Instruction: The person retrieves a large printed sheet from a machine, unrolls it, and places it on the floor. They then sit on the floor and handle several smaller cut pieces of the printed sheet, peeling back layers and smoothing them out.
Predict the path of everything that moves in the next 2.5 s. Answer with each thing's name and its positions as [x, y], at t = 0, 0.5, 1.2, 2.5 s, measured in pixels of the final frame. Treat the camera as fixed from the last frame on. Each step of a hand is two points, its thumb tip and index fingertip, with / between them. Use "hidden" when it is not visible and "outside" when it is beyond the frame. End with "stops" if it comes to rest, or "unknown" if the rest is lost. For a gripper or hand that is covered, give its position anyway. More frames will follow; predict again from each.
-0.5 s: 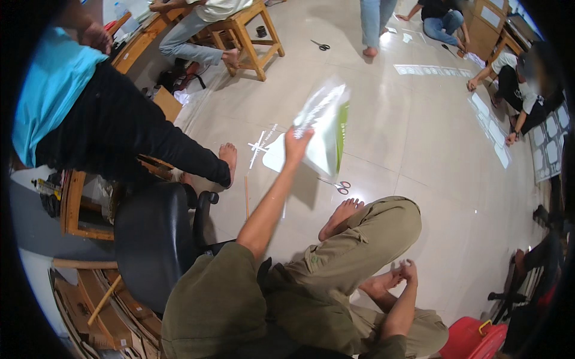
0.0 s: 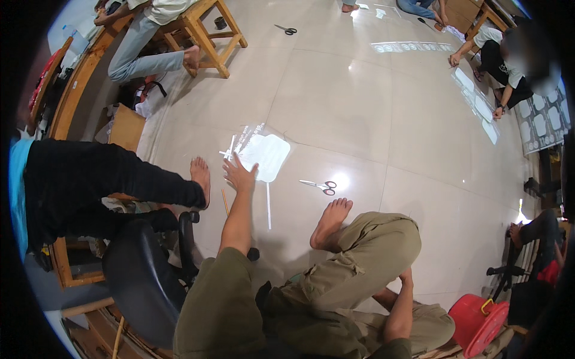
clear sheet with white printed patch: [265, 154] [276, 178] [285, 220] [285, 220]
left hand: [257, 166]/[233, 152] [286, 212]/[271, 192] [375, 173]/[367, 164] [414, 281]/[415, 264]
right hand: [396, 261]/[397, 256] [387, 257]/[391, 252] [425, 208]/[430, 198] [471, 243]/[474, 236]

